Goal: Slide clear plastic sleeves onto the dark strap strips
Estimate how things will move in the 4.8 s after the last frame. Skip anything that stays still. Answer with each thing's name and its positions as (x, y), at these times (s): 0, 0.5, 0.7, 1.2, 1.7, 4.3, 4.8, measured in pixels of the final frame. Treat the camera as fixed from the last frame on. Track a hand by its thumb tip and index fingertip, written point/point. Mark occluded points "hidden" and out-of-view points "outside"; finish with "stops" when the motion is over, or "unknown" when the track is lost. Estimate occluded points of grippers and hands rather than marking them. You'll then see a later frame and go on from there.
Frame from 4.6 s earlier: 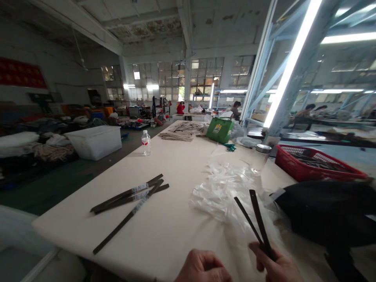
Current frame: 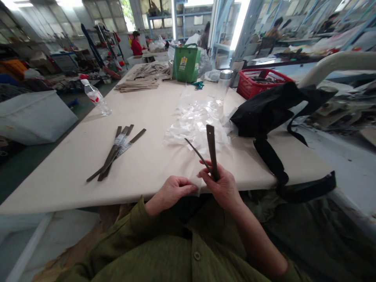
dark strap strip: (204, 161) (196, 180) (193, 183) (193, 178) (194, 175) hidden hidden
dark strap strip: (214, 166) (212, 182) (201, 188) (197, 187) (196, 185) hidden hidden
clear plastic sleeve: (197, 188) (164, 155) (167, 154) (172, 157) (171, 158) hidden hidden
left hand: (196, 185)/(195, 191) (162, 149)/(163, 153) (162, 149)/(164, 153) (169, 154)/(171, 157) (168, 154)/(171, 158) unknown
right hand: (200, 173)/(200, 163) (199, 186)/(200, 192) (198, 191)/(199, 192) (202, 186)/(200, 184) (204, 186)/(203, 182) unknown

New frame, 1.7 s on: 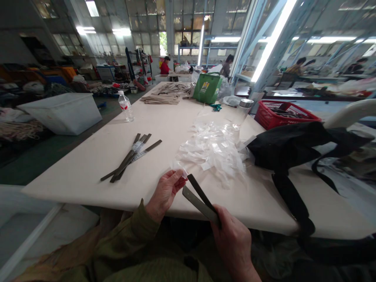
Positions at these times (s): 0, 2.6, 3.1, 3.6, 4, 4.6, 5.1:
dark strap strip: (204, 198) hidden hidden (124, 141) (117, 161) stops
dark strap strip: (206, 210) hidden hidden hidden (230, 193) (226, 186) (211, 180)
clear plastic sleeve: (182, 174) hidden hidden (128, 138) (129, 143) (130, 148) (130, 148)

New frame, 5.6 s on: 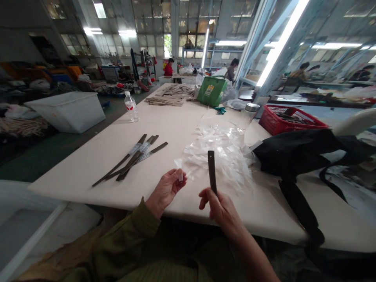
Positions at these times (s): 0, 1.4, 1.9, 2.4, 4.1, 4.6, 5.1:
dark strap strip: (214, 192) (188, 186) (195, 185) (195, 188) hidden (153, 167) (153, 167)
clear plastic sleeve: (180, 175) (185, 179) (199, 193) (196, 187) hidden (155, 154) (155, 154)
left hand: (182, 171)/(181, 175) (188, 176)/(192, 179) (195, 185)/(201, 188) (194, 175)/(199, 173) unknown

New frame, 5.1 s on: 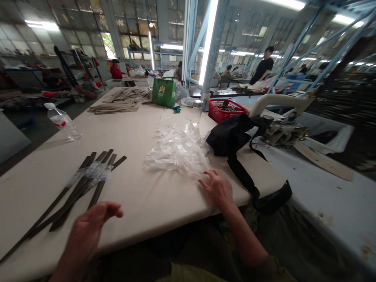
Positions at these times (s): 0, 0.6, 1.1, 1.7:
right hand: (204, 178)/(205, 175) (196, 173)/(197, 167) (205, 156)/(206, 157) (200, 153)/(201, 155)

